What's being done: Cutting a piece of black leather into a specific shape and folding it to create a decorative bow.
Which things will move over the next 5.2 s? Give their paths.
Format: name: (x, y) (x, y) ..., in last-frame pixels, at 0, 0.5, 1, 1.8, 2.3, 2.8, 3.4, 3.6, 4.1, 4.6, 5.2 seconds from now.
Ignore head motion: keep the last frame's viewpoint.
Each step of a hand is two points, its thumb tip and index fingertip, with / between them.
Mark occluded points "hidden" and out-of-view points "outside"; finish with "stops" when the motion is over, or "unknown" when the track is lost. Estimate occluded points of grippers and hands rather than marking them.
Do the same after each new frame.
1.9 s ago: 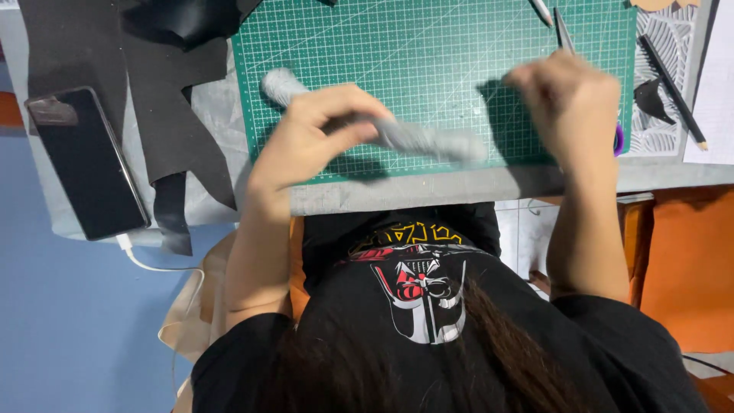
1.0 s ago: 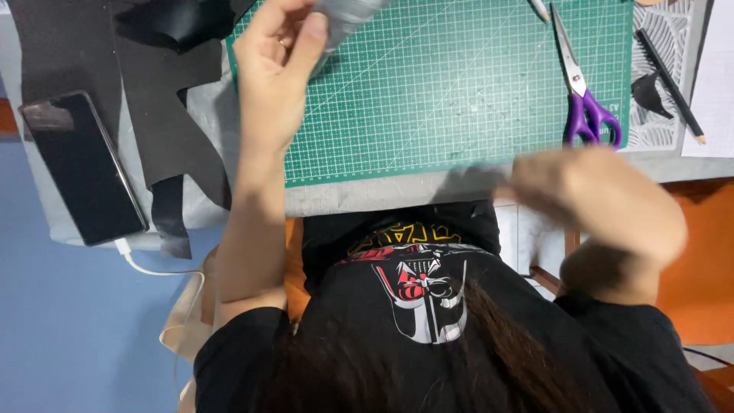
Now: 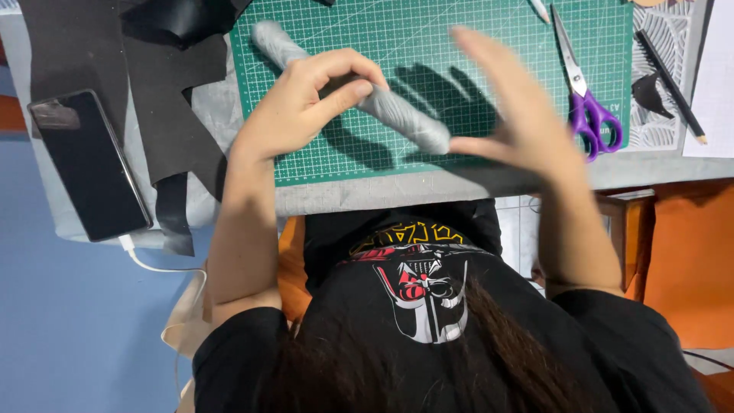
gray skein of thread: (347, 87) (330, 79) (348, 15) (373, 96) (369, 91) (368, 91) (368, 91) (368, 91) (368, 91) (368, 68) outside
left hand: (366, 89)/(380, 83) (381, 81)/(385, 70) (319, 12)/outside (383, 113)/(391, 86) (400, 113)/(388, 43) (430, 95)/(416, 29) (228, 102)/(228, 99) (197, 121)/(194, 112) (212, 88)/(200, 75) (326, 73)/(320, 73) (308, 21)/(307, 17)
right hand: (434, 144)/(458, 43) (560, 99)/(532, 124) (457, 121)/(468, 122) (650, 80)/(623, 86) unknown

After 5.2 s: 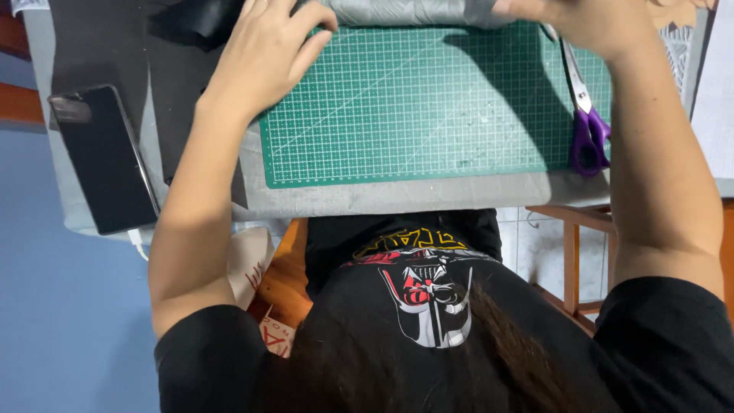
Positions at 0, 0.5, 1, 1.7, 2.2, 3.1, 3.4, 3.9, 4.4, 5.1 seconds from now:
small scalloped black leather piece: hidden hidden (493, 8) (434, 137) (435, 132) (437, 127) (437, 126) (440, 121) stops
left hand: (326, 32)/(325, 28) (294, 157)/(303, 147) (335, 157)/(338, 152) (432, 159)/(433, 163) (418, 145)/(417, 162) (411, 138)/(419, 155) (427, 149)/(424, 141) (422, 128)/(423, 144) (428, 129)/(425, 138) (439, 161)/(439, 138)

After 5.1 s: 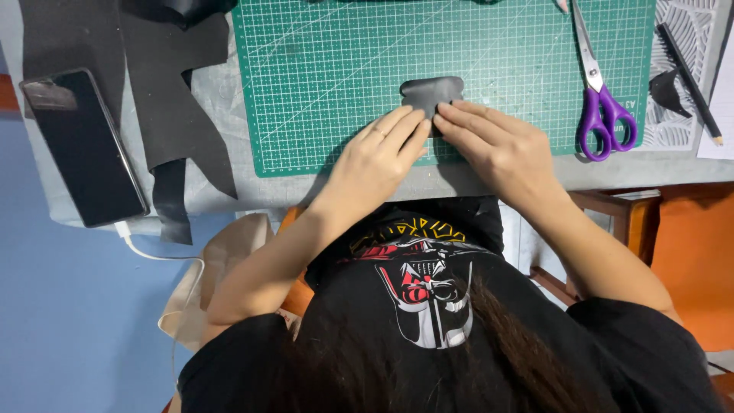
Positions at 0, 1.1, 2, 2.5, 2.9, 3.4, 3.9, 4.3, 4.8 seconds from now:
small scalloped black leather piece: (431, 101) (429, 116) (436, 109) (436, 109) (437, 104) (442, 100) (441, 104) stops
left hand: (429, 142)/(429, 118) (416, 142)/(418, 134) (425, 127)/(419, 132) (425, 131)/(423, 120) (421, 124)/(425, 116) (423, 107)/(424, 120) (426, 114)/(426, 109) (426, 116)/(430, 105) (428, 106)/(426, 110)
right hand: (451, 131)/(440, 120) (457, 98)/(457, 95) (453, 128)/(455, 126) (454, 130)/(453, 117) (454, 126)/(456, 113) (455, 115)/(458, 110) (457, 117)/(457, 104) (456, 119)/(459, 101) (458, 114)/(462, 108)

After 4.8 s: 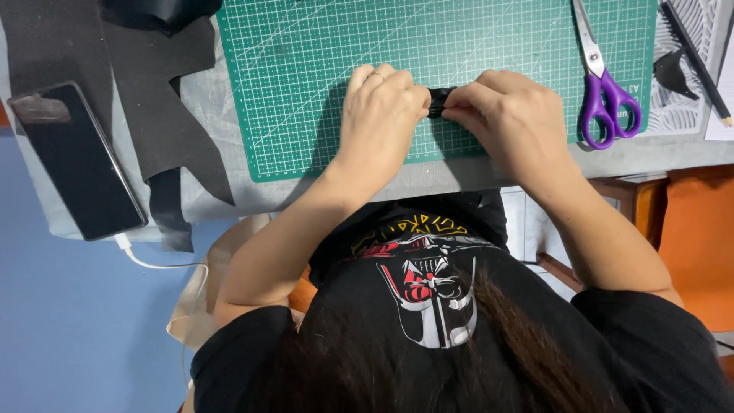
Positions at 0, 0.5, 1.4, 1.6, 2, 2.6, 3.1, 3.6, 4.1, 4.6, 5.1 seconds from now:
small scalloped black leather piece: (437, 102) (437, 102) (436, 108) (437, 109) (441, 106) (443, 106) (403, 1) outside outside (443, 0) (454, 3)
left hand: (423, 102)/(421, 106) (422, 106)/(421, 104) (424, 105)/(424, 104) (433, 114)/(431, 105) (428, 106)/(429, 109) (426, 105)/(432, 101) (406, 3)/outside outside outside outside (442, 12)/(466, 3)
right hand: (454, 109)/(457, 102) (456, 108)/(458, 103) (454, 109)/(458, 97) (455, 111)/(456, 97) (453, 108)/(456, 97) (480, 25)/(487, 12) outside outside (615, 54)/(622, 50) (580, 41)/(602, 18) (470, 47)/outside

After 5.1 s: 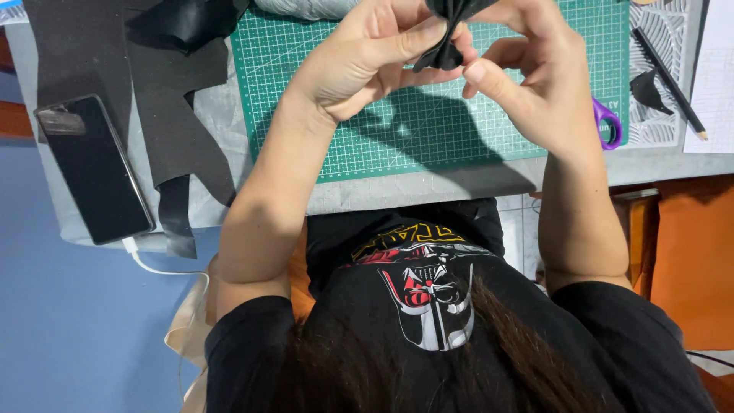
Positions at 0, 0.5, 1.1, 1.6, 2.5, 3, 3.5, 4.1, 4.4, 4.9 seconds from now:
small scalloped black leather piece: (448, 25) (455, 63) (453, 58) (457, 125) (447, 110) (441, 109) (441, 106) (441, 102) stops
left hand: (438, 33)/(459, 25) (440, 64)/(440, 47) (369, 33)/outside (184, 2)/outside (431, 141)/(433, 121) (434, 138)/(433, 129) (434, 130)/(434, 126) (427, 129)/(432, 128) (430, 126)/(430, 117) (431, 121)/(431, 116)
right hand: (464, 65)/(480, 0) (473, 70)/(488, 6) (477, 72)/(486, 46) (449, 109)/(427, 87) (456, 147)/(447, 122) (458, 133)/(458, 128) (456, 129)/(458, 125) (457, 126)/(457, 120) (455, 124)/(454, 107) (457, 116)/(458, 107)

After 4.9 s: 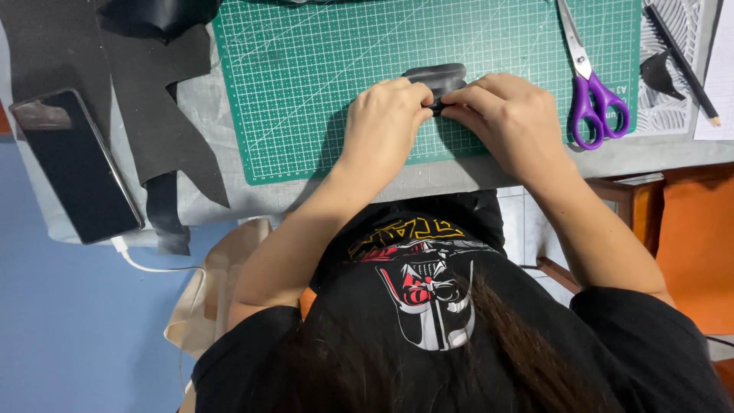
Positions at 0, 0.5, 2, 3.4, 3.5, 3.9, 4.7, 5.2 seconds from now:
left hand: (424, 111)/(424, 106) (427, 106)/(424, 102) (428, 98)/(425, 99) (427, 98)/(424, 97) (426, 97)/(424, 96) (421, 105)/(429, 100) (416, 112)/(422, 107) (428, 102)/(425, 104)

